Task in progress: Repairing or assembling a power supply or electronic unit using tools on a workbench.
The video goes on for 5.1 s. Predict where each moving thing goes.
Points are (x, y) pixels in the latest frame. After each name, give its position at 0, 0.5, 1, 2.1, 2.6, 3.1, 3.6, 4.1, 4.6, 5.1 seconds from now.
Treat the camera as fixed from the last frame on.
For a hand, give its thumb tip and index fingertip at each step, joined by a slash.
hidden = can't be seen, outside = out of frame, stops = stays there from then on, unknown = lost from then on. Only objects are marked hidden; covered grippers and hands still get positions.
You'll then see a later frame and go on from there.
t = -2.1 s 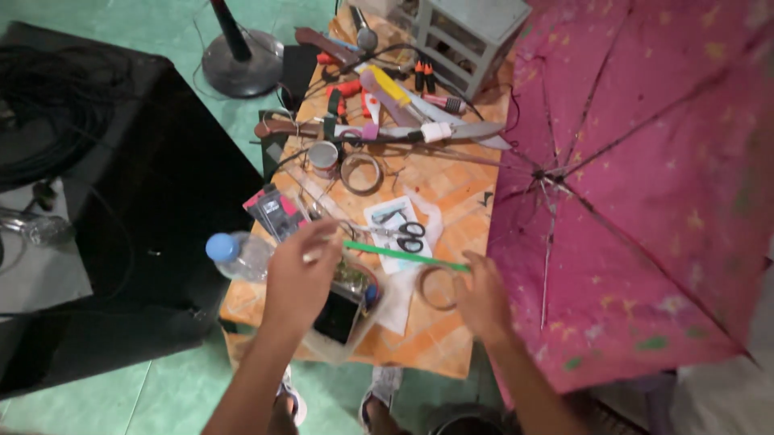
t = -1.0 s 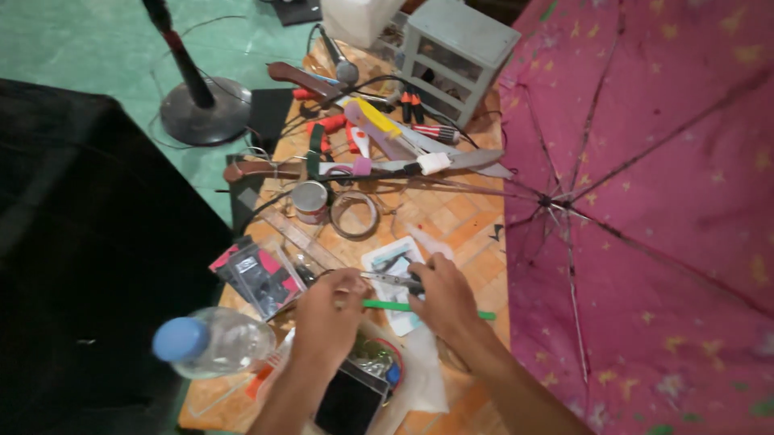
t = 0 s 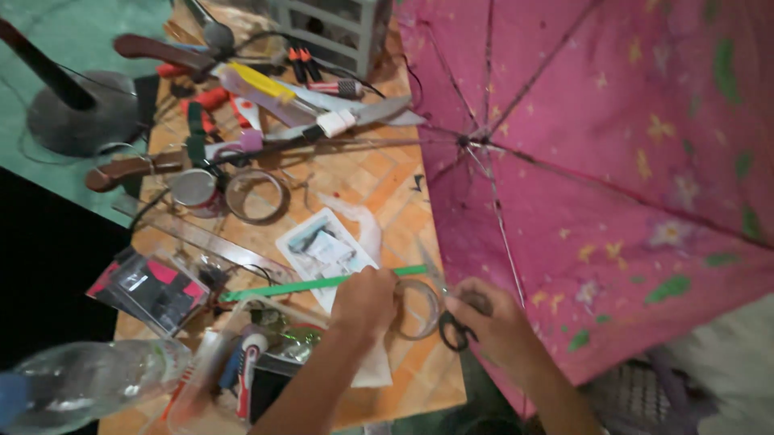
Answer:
black-handled scissors: (445, 296) (435, 324) (445, 273) hidden (412, 253) stops
white tissue strip: (373, 332) (379, 340) (378, 328) (378, 328) (378, 328) (378, 328) (378, 328) (376, 358) (410, 348) (313, 247)
white plastic packet: (327, 256) (327, 256) (327, 256) (403, 214) (302, 352) (386, 283) (406, 222) (371, 212) stops
left hand: (391, 293)/(388, 292) (387, 297)/(384, 299) (317, 255)/(317, 247) (241, 259)/(243, 250) (220, 236)/(245, 243) (248, 251)/(255, 250) (324, 241)/(326, 239) (311, 247)/(316, 247) (280, 253)/(303, 229) (303, 201)/(275, 168)
right hand: (450, 303)/(452, 309) (439, 329)/(448, 326) (450, 277)/(452, 280) (408, 233)/(415, 219) (314, 349)/(317, 302) (398, 279)/(404, 261) (432, 222)/(443, 201) (366, 345)/(370, 317) (397, 320)/(392, 292) (432, 234)/(404, 158)

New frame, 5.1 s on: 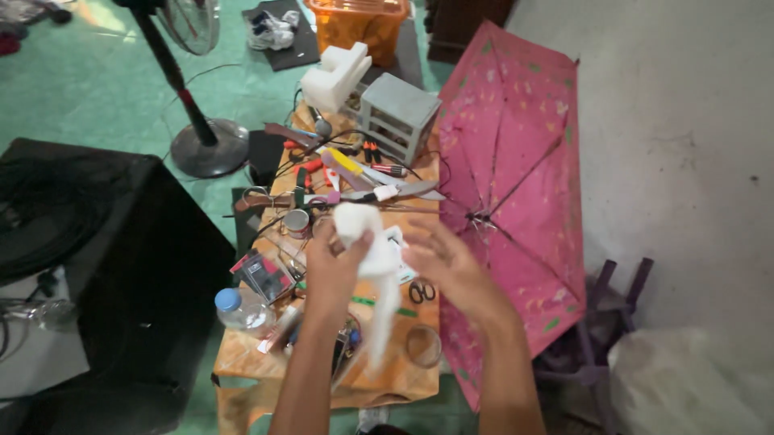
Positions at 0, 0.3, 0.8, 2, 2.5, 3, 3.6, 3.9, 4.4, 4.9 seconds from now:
white tissue strip: (373, 254) (364, 225) (317, 222) outside outside outside (231, 216) (216, 233) (272, 255) (343, 282)
dark green tape roll: (329, 230) (329, 230) (329, 230) (329, 230) (329, 230) (329, 230) (326, 229) (325, 228) (380, 253) (426, 343)
clear water bottle with blue cap: (246, 311) (246, 311) (246, 311) outside outside outside outside hidden hidden hidden
left hand: (373, 237)/(365, 224) (353, 211)/(341, 203) (322, 242)/(313, 218) outside outside outside (225, 224)/(227, 217) (219, 242)/(215, 236) (278, 261)/(269, 253) (349, 285)/(343, 275)
right hand: (410, 253)/(409, 229) (385, 258)/(382, 236) (313, 231)/(311, 214) outside outside outside (278, 218)/(283, 179) (331, 246)/(326, 226) (383, 272)/(389, 263) (424, 379)/(434, 341)

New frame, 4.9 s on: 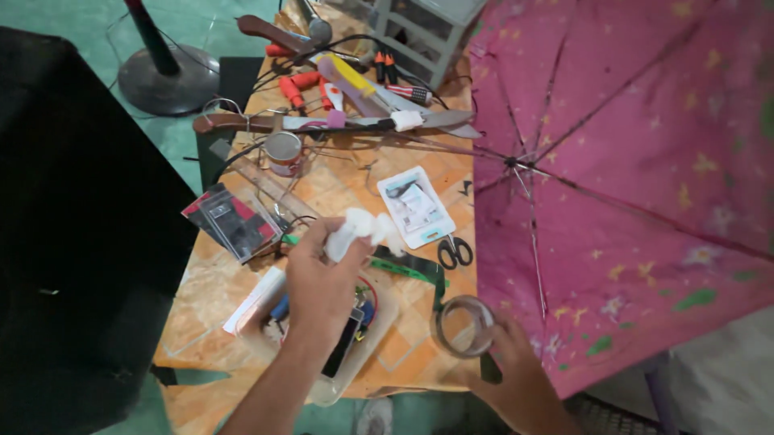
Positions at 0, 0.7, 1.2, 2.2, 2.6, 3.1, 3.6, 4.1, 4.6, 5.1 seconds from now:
white tissue strip: (360, 231) (189, 237) (160, 232) (151, 230) (277, 216) (358, 215) (338, 228) (322, 224) (259, 225) (258, 234)
brown packing tape roll: (456, 323) (456, 323) (456, 323) (456, 323) (456, 323) (456, 323) (456, 323) (465, 286) (356, 274) (376, 281)
dark green tape roll: (466, 326) (450, 326) (437, 325) (437, 325) (456, 309) (477, 291) (387, 346) stops
clear plastic tub of parts: (345, 332) (333, 320) (378, 312) (369, 317) stops
small orange and white box: (254, 302) (254, 302) (254, 302) (341, 280) (327, 325) stops
left hand: (365, 239)/(355, 224) (189, 247)/(178, 238) (160, 240)/(154, 230) (152, 239)/(141, 229) (283, 224)/(271, 209) (365, 224)/(353, 209) (343, 238)/(331, 223) (326, 233)/(314, 217) (252, 236)/(243, 220) (250, 246)/(239, 231)
right hand: (463, 376)/(478, 325) (377, 321)/(368, 269) (408, 272)/(399, 275) (347, 287)/(341, 250) (411, 269)/(418, 251) (454, 326)/(478, 255) (393, 360)/(419, 307) (491, 278)/(494, 273) (381, 260)/(358, 232) (391, 261)/(372, 252)

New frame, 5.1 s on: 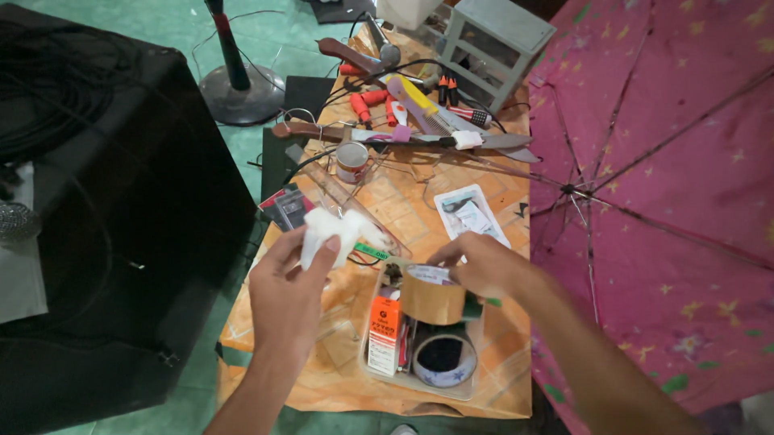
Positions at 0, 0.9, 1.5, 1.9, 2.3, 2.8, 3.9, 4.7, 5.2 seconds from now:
white tissue strip: (339, 232) (377, 147) (388, 142) (348, 128) (288, 121) (355, 213) (195, 166) (103, 87) (161, 194)
white plastic packet: (470, 217) (470, 217) (469, 228) (451, 189) (441, 225) (454, 326) (414, 354) stops
circuit board with clear case and pink-black pack: (285, 207) (285, 207) (285, 207) (285, 207) (285, 207) (285, 207) (285, 207) (292, 210) (308, 232)
left hand: (333, 242)/(320, 228) (374, 153)/(360, 141) (389, 145)/(374, 138) (342, 127)/(333, 117) (275, 119)/(277, 113) (333, 201)/(343, 197) (182, 185)/(173, 154) (100, 105)/(81, 98) (156, 207)/(147, 214)
right hand: (450, 275)/(430, 265) (519, 195)/(513, 201) (475, 235)/(487, 228) (467, 183)/(466, 167) (447, 197)/(436, 185) (469, 303)/(456, 283) (494, 249)/(497, 231) (318, 203)/(325, 194) (312, 242)/(331, 214)

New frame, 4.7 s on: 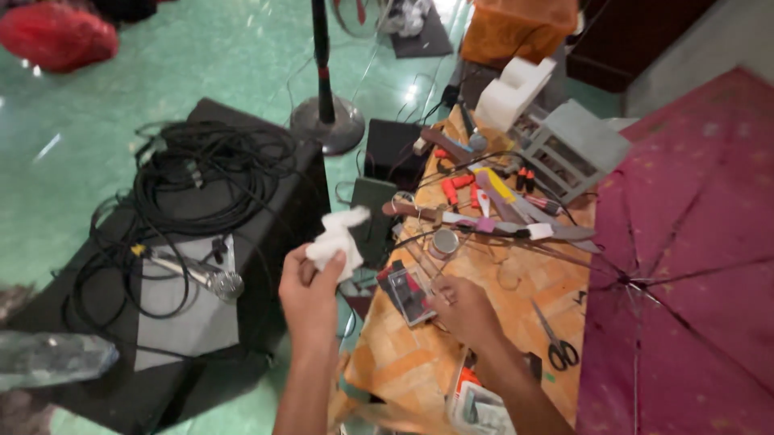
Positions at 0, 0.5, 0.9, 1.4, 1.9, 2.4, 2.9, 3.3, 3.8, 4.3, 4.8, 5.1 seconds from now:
white tissue strip: (336, 242) (329, 277) (340, 284) (388, 297) hidden hidden hidden (438, 219) (493, 142) (495, 60) (519, 38) (547, 55)
circuit board with clear case and pink-black pack: (408, 292) (405, 296) (411, 293) (424, 281) (395, 263) (405, 231) (439, 246) (471, 205) (572, 166) (661, 124) (648, 115) (608, 106)
left hand: (337, 257)/(322, 245) (329, 291)/(317, 289) (334, 299)/(325, 276) (383, 266)/(381, 279) (398, 260)/(396, 256) (403, 216)/(404, 216) (442, 235)/(434, 239) (438, 165)/(457, 204) (477, 117)/(487, 135) (470, 50)/(481, 73) (502, 25)/(501, 43) (543, 32)/(529, 45)
right hand: (433, 297)/(434, 287) (412, 310)/(426, 287) (437, 294)/(435, 288) (451, 286)/(442, 278) (479, 267)/(467, 260) (495, 247)/(452, 267) (462, 233)/(443, 215) (479, 186)/(468, 181) (590, 149)/(575, 147) (690, 124)/(661, 127) (681, 96)/(671, 97) (617, 99)/(617, 93)

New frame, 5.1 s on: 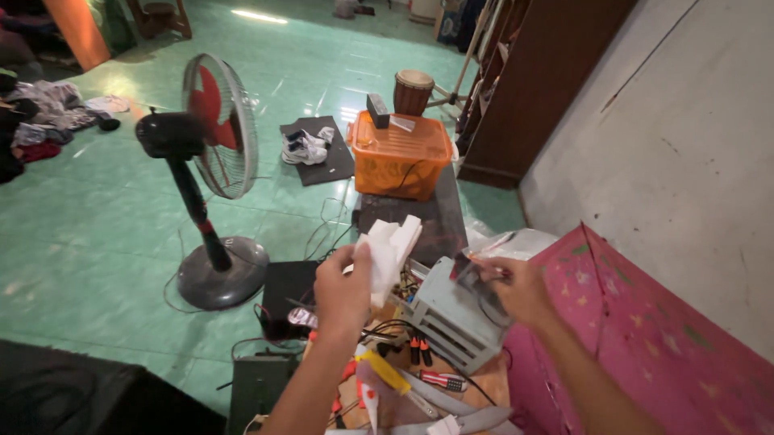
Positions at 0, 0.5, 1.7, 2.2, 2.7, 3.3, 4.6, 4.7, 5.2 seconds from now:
white tissue strip: (377, 263) (390, 274) (437, 283) (450, 283) (403, 329) (349, 350) (312, 357) (310, 357) (316, 400)
circuit board with clear case and pink-black pack: (478, 275) (458, 286) (483, 286) stops
grey mini drawer cabinet: (460, 317) (455, 313) (466, 308) stops
white charger with black cable: (443, 427) (443, 427) (443, 427) (443, 427) (438, 432) outside (435, 366) stops
small white and red tool: (369, 405) (369, 405) (369, 405) (369, 405) (369, 405) (369, 405) (370, 392) (371, 391) outside
left hand: (363, 246)/(359, 250) (379, 262)/(384, 267) (437, 279)/(426, 277) (449, 279)/(438, 277) (394, 323)/(395, 325) (338, 343)/(341, 343) (299, 351)/(307, 349) (297, 350)/(306, 349) (301, 395)/(307, 389)
right hand: (480, 276)/(480, 266) (464, 327)/(455, 295) (481, 341)/(510, 305) (503, 335)/(516, 294) outside/(440, 404) outside (365, 414)/(381, 411) (366, 411)/(384, 407) outside

